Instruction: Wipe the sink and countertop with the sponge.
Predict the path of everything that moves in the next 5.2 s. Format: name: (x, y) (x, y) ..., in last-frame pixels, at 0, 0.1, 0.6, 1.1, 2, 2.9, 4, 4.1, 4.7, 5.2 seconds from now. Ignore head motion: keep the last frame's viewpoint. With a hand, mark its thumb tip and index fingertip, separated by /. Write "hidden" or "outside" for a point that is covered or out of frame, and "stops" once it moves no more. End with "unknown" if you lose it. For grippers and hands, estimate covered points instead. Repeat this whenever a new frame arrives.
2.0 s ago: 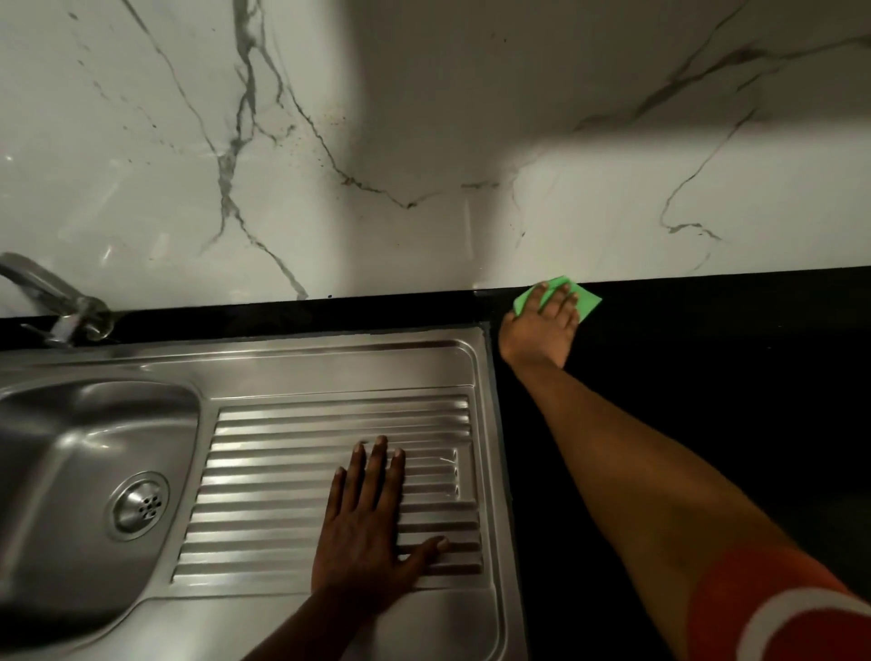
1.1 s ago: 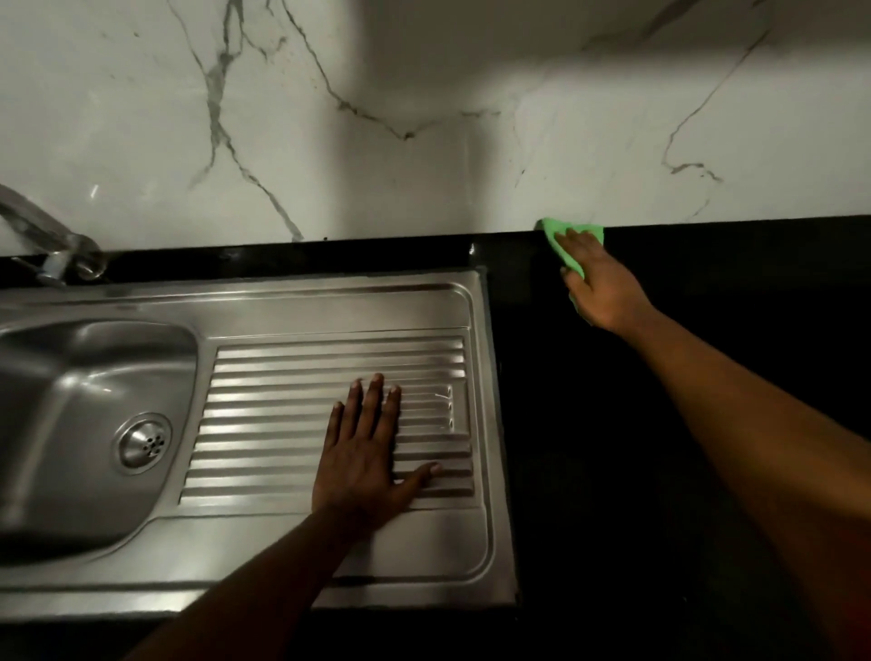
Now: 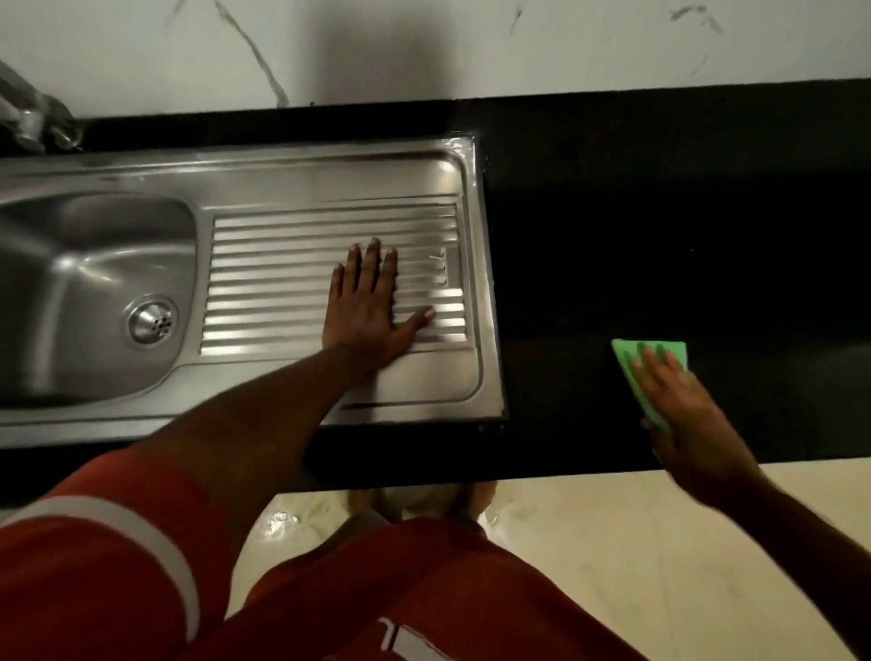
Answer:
green sponge cloth: (649, 373) (611, 393) (306, 418) (64, 423) (434, 322) (421, 287) (246, 293) (324, 284) (428, 227) (290, 217)
left hand: (430, 305)/(390, 251) (430, 305)/(389, 250) (268, 277)/(276, 251) outside (92, 403)/(108, 356) (7, 381)/(38, 330) (37, 350)/(66, 307) (57, 352)/(81, 310) (209, 314)/(182, 298) (200, 323)/(167, 294)
right hand: (644, 417)/(635, 360) (583, 440)/(585, 388) (283, 479)/(287, 421) (33, 477)/(34, 427) (394, 361)/(420, 313) (414, 297)/(414, 285) (262, 288)/(256, 287) (343, 282)/(328, 280) (405, 259)/(433, 231) (262, 262)/(275, 211)

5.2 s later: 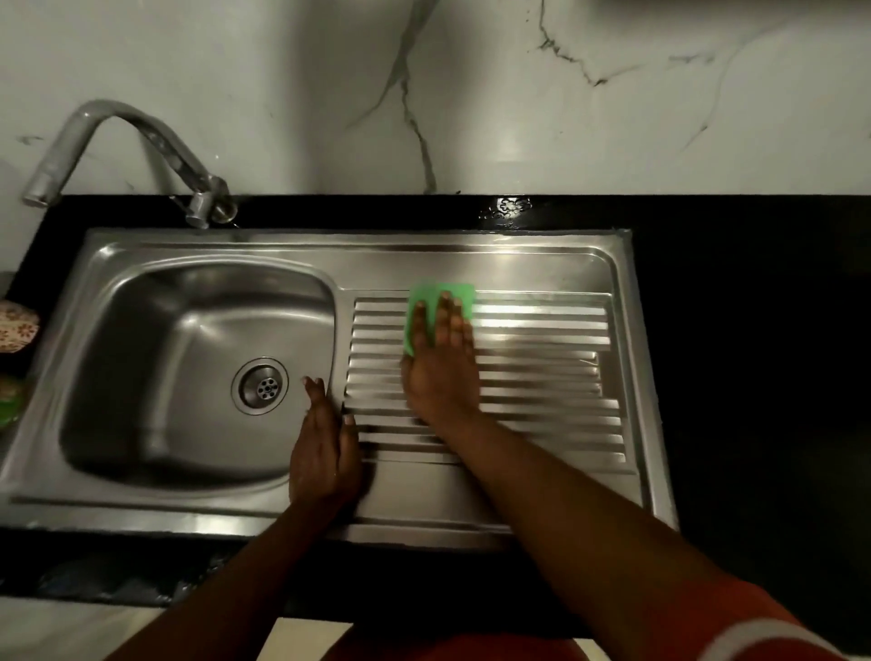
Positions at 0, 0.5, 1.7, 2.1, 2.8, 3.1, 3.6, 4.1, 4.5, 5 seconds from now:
green sponge cloth: (440, 311) (432, 303) (447, 261) (666, 205) (350, 206) (643, 200) (428, 207) (357, 218) (593, 217) (372, 208)
left hand: (348, 420)/(315, 383) (361, 402)/(326, 383) (353, 358)/(338, 359) stops
right hand: (407, 354)/(425, 304) (452, 297)/(438, 300) (466, 251)/(450, 251) (634, 229)/(668, 208) (363, 202)/(351, 205) (641, 206)/(628, 210) (391, 236)/(418, 202) (379, 208)/(367, 197) (571, 232)/(588, 210) (340, 250)/(354, 211)

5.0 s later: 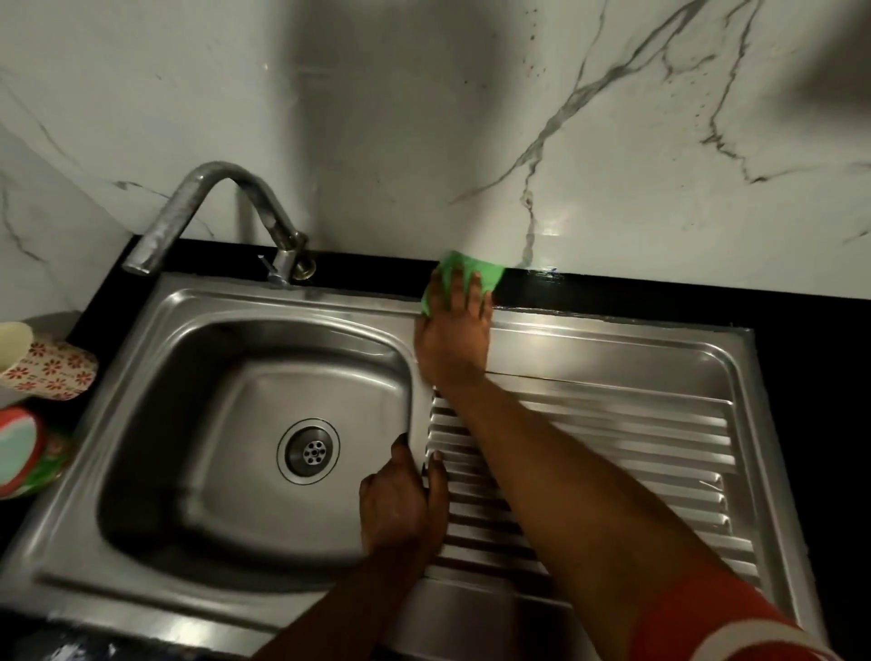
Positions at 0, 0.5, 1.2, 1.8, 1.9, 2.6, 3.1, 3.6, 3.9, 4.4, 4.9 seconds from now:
green sponge cloth: (463, 279) (448, 318) outside outside outside outside outside (83, 562) outside outside (24, 574)
left hand: (435, 452)/(408, 439) (428, 454)/(404, 440) (276, 569)/(264, 505) (12, 659)/outside outside outside outside outside outside outside outside
right hand: (424, 321)/(441, 280) (468, 322)/(456, 319) outside outside outside outside outside (71, 591)/(104, 533) outside outside (24, 579)/(34, 551)

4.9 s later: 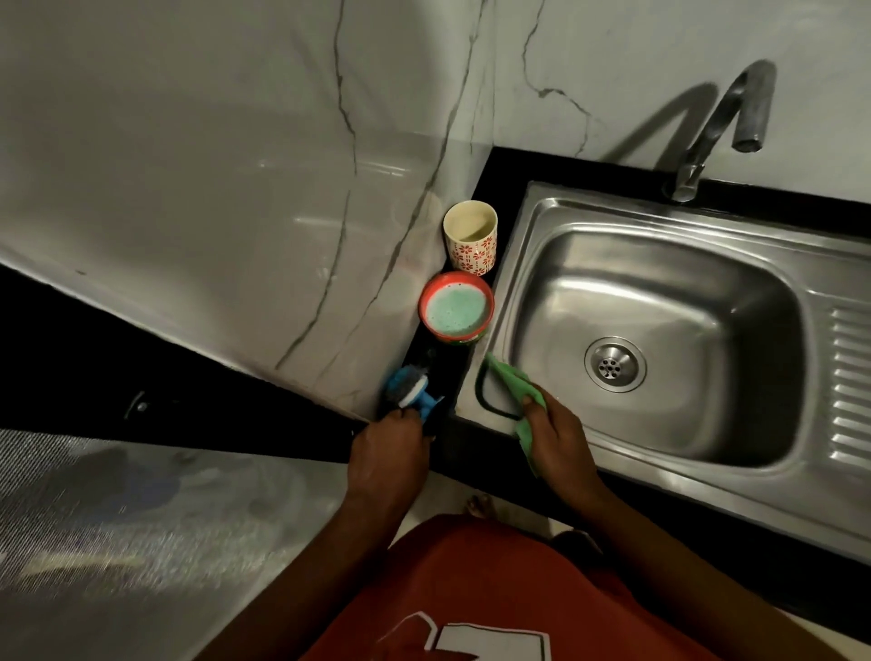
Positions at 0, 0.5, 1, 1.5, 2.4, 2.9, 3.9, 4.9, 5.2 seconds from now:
green sponge cloth: (519, 395) (529, 391) (546, 373) (440, 326) (507, 328) (572, 332) (488, 289) (552, 183) (492, 157)
blue dish brush: (415, 398) (409, 428) stops
red dish soap tub: (456, 308) (466, 307) (473, 297) (475, 252) (469, 312) stops
floral patterned cup: (471, 237) (471, 237) (471, 237) (471, 237) (471, 237) (471, 237) (492, 192) (490, 208) (487, 226)
left hand: (430, 429)/(413, 421) (481, 335)/(461, 258) (491, 342)/(464, 265) (495, 292)/(459, 214) (479, 353)/(464, 276) (489, 336)/(478, 251) (487, 202)/(499, 160) (492, 217)/(496, 175) (498, 220)/(493, 193)
right hand: (528, 398)/(517, 381) (539, 395)/(522, 378) (555, 370)/(540, 356) (442, 368)/(413, 352) (506, 361)/(494, 320) (575, 318)/(570, 311) (497, 295)/(475, 284) (575, 199)/(567, 171) (502, 191)/(484, 169)

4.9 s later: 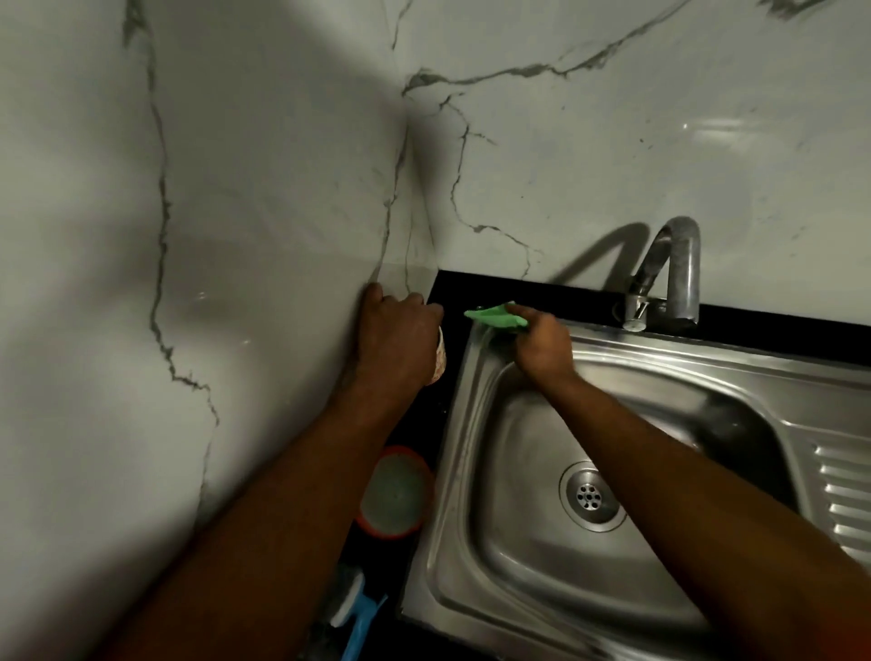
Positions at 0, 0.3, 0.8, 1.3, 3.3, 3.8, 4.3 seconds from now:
green sponge cloth: (497, 318) (431, 297) (540, 294) (575, 308) (555, 364) (503, 312) (532, 322)
floral patterned cup: (431, 352) (432, 369) (426, 387) (411, 382) stops
left hand: (429, 371)/(431, 326) (437, 372)/(431, 341) (417, 396)/(423, 361) (464, 456)/(448, 366) unknown
right hand: (522, 334)/(511, 304) (444, 331)/(424, 308) (548, 320)/(541, 290) (567, 322)/(558, 289) (572, 357)/(570, 338) (503, 353)/(492, 308) (540, 322)/(532, 303)

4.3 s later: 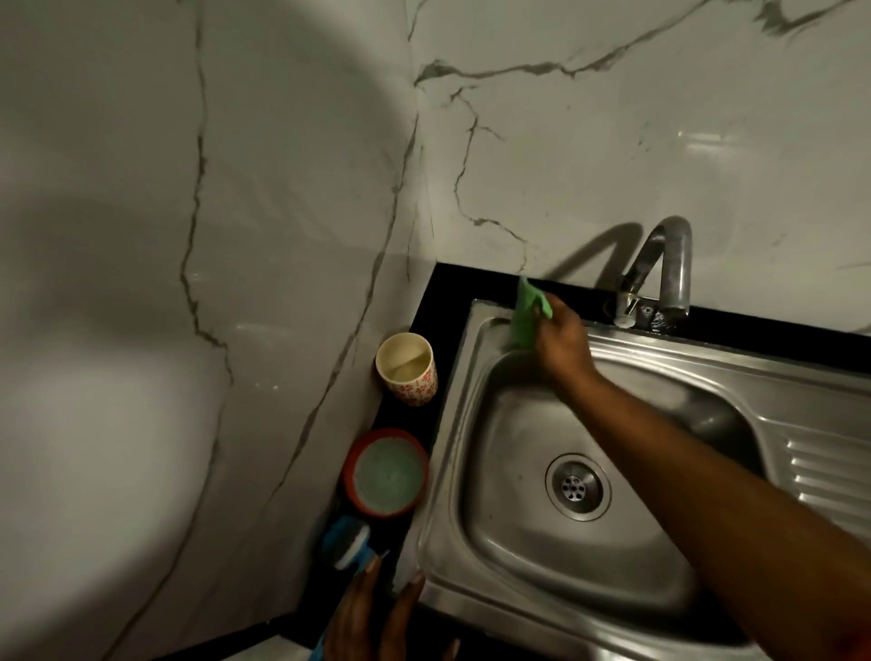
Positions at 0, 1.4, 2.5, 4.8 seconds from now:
green sponge cloth: (528, 313) (486, 540) (603, 626) hidden
left hand: (447, 586)/(426, 582) (416, 621)/(362, 546) outside/(392, 580) (532, 635)/(484, 543)
right hand: (535, 314)/(529, 296) (504, 545)/(483, 512) outside/(598, 636) (465, 479)/(456, 486)

